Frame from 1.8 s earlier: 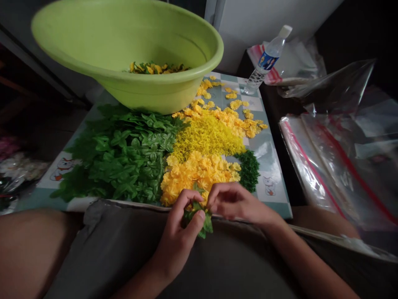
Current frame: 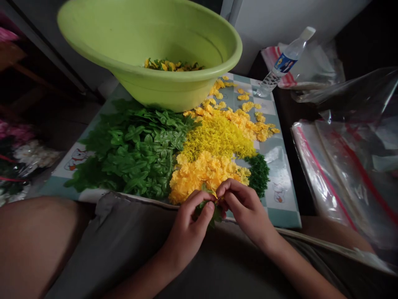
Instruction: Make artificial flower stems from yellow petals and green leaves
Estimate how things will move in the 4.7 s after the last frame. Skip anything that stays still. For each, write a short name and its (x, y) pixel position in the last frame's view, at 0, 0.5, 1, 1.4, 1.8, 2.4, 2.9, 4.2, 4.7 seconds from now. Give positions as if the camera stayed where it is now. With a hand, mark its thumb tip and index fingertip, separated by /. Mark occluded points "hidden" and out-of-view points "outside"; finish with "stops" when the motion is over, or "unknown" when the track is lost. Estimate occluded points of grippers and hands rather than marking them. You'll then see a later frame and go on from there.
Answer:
yellow and green flower sprig: (211, 211) (200, 206) (207, 211) (208, 210) (206, 211) (207, 218) (207, 215) (210, 209) (210, 210)
yellow fabric petal: hidden hidden hidden hidden hidden hidden (244, 172) (227, 197) (225, 200)
left hand: (214, 201)/(220, 207) (213, 202)/(212, 199) (213, 200)/(217, 210) (216, 203)/(221, 215) (218, 204)/(222, 212) (222, 206)/(219, 220) (215, 200)/(211, 215) (219, 204)/(225, 216) (219, 202)/(222, 215)
right hand: (220, 194)/(219, 197) (216, 197)/(211, 201) (226, 195)/(225, 193) (223, 199)/(222, 198) (221, 206)/(220, 209) (218, 218)/(217, 215) (246, 171)/(247, 173) (227, 196)/(226, 194) (227, 196)/(224, 196)

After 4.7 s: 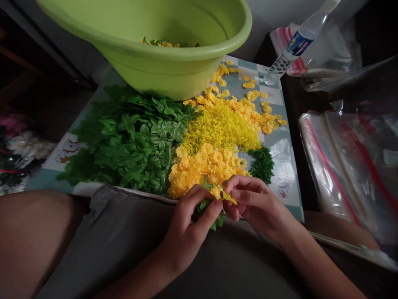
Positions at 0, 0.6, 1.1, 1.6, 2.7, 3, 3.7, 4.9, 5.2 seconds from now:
yellow and green flower sprig: (211, 208) (212, 211) (210, 217) (209, 210) (216, 213) (213, 214) (211, 212) (210, 217) (204, 219)
yellow fabric petal: (228, 198) (224, 208) (218, 211) hidden hidden hidden hidden hidden hidden
yellow fabric petal: hidden hidden hidden hidden (248, 172) (230, 197) (222, 208) (218, 210) (213, 214)
left hand: (221, 199)/(224, 213) (221, 204)/(224, 218) (231, 228)/(228, 195) (215, 205)/(218, 208) (215, 199)/(223, 204) (218, 201)/(223, 207) (214, 207)/(225, 199) (211, 199)/(220, 208) (206, 201)/(214, 212)
right hand: (231, 193)/(228, 193) (227, 210)/(225, 206) (217, 216)/(217, 208) (243, 179)/(238, 170) (245, 176)/(252, 176) (241, 199)/(236, 177) (226, 212)/(226, 203) (208, 156)/(203, 156) (176, 141)/(176, 137)

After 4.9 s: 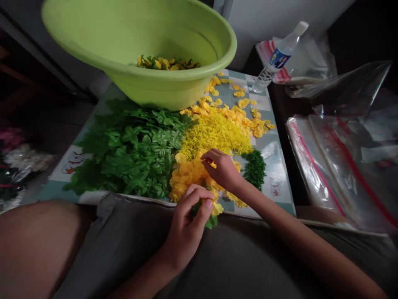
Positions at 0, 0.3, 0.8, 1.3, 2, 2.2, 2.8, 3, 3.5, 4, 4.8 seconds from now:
yellow and green flower sprig: (210, 214) (205, 216) (202, 217) (209, 215) (213, 211) (212, 212) (204, 208) (206, 209) (209, 206) (216, 212) (213, 210)
green fabric leaf: hidden hidden (191, 149) (224, 182) (220, 176) (224, 174) (222, 195) (216, 200) (215, 199) (219, 210) (218, 209)
green fabric leaf: hidden hidden hidden (221, 185) (219, 182) (227, 179) stops
left hand: (210, 198)/(218, 206) (206, 201)/(213, 209) (203, 201)/(211, 209) (208, 198)/(216, 207) (213, 195)/(219, 203) (212, 195)/(219, 202) (214, 201)/(221, 204) (214, 205)/(218, 210) (212, 206)/(217, 202) (219, 209)/(229, 199) (216, 201)/(223, 203)
right hand: (205, 160)/(201, 161) (176, 149)/(176, 145) (196, 150)/(190, 146) (225, 179)/(235, 191) (226, 172)/(224, 175) (229, 173)/(225, 173) (232, 198)/(232, 189) (226, 201)/(225, 194) (222, 202)/(220, 196) (234, 199)/(226, 184) (239, 175)/(240, 177)

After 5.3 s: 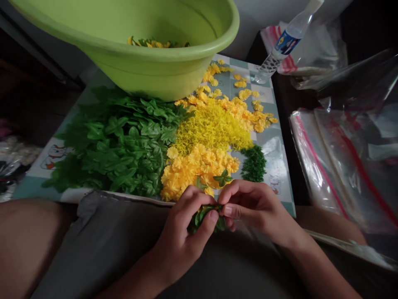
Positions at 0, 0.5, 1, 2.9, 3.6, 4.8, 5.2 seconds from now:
yellow and green flower sprig: (206, 218) (202, 220) (196, 220) hidden hidden hidden hidden
green fabric leaf: (210, 216) (205, 220) (199, 224) hidden hidden hidden hidden
green-handled needle tool: hidden hidden hidden (192, 191) (196, 196) (213, 207) (213, 207)
left hand: (214, 211)/(219, 212) (212, 208)/(213, 214) (206, 210)/(205, 213) (193, 198)/(199, 218) (200, 194)/(209, 194) (213, 209)/(222, 221) (213, 209)/(224, 220)
right hand: (222, 210)/(223, 207) (215, 216)/(216, 214) (205, 217)/(211, 219) unknown

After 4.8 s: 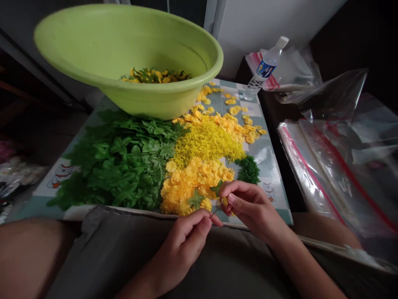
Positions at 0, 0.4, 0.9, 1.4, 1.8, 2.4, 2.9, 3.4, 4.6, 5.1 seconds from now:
green-handled needle tool: (210, 217) (210, 217) (196, 229) (201, 208) (200, 209) (192, 219) (189, 219) stops
yellow plastic stamen: (225, 201) (223, 204) (220, 212) (211, 212) (204, 212) (196, 212) stops
yellow fabric petal: hidden hidden hidden hidden hidden (224, 184) (209, 208) (211, 210) (208, 209) (208, 209)
left hand: (210, 218)/(219, 230) (210, 218)/(221, 229) (212, 219)/(214, 217) (202, 207)/(209, 210) (202, 205)/(210, 215) (209, 209)/(210, 220) (207, 212)/(206, 215) (207, 208)/(203, 217) (208, 209)/(202, 214) (209, 209)/(204, 210)
right hand: (226, 197)/(222, 197) (225, 198)/(222, 201) (217, 216)/(219, 212) (234, 174)/(232, 173) (233, 178)/(231, 180) (226, 185)/(227, 186) (218, 213)/(213, 217) (217, 213)/(210, 210) (209, 213)/(201, 209) (213, 211)/(201, 209)

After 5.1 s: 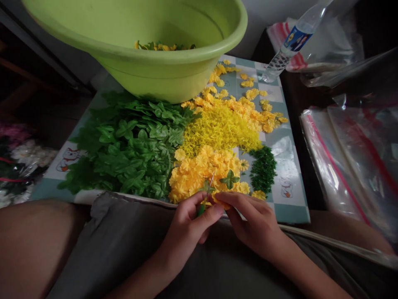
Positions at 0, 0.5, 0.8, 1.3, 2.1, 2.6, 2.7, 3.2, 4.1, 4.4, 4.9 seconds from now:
yellow fabric petal: (222, 202) (222, 202) (220, 200) (243, 175) (226, 201) (226, 203) (226, 203) (226, 203) (226, 201) (225, 201) (220, 197)
left hand: (224, 203)/(216, 203) (223, 200)/(219, 205) (220, 202)/(216, 201) (212, 198)/(211, 208) (230, 206)/(221, 206) stops
right hand: (227, 204)/(214, 202) (226, 204)/(216, 200) (225, 206)/(214, 200) (242, 175)/(240, 179) (234, 204)/(226, 195) (234, 207)/(228, 197) (235, 206)/(229, 197) (233, 206)/(228, 197) (232, 205)/(223, 197) (232, 205)/(224, 198) (228, 208)/(220, 206)

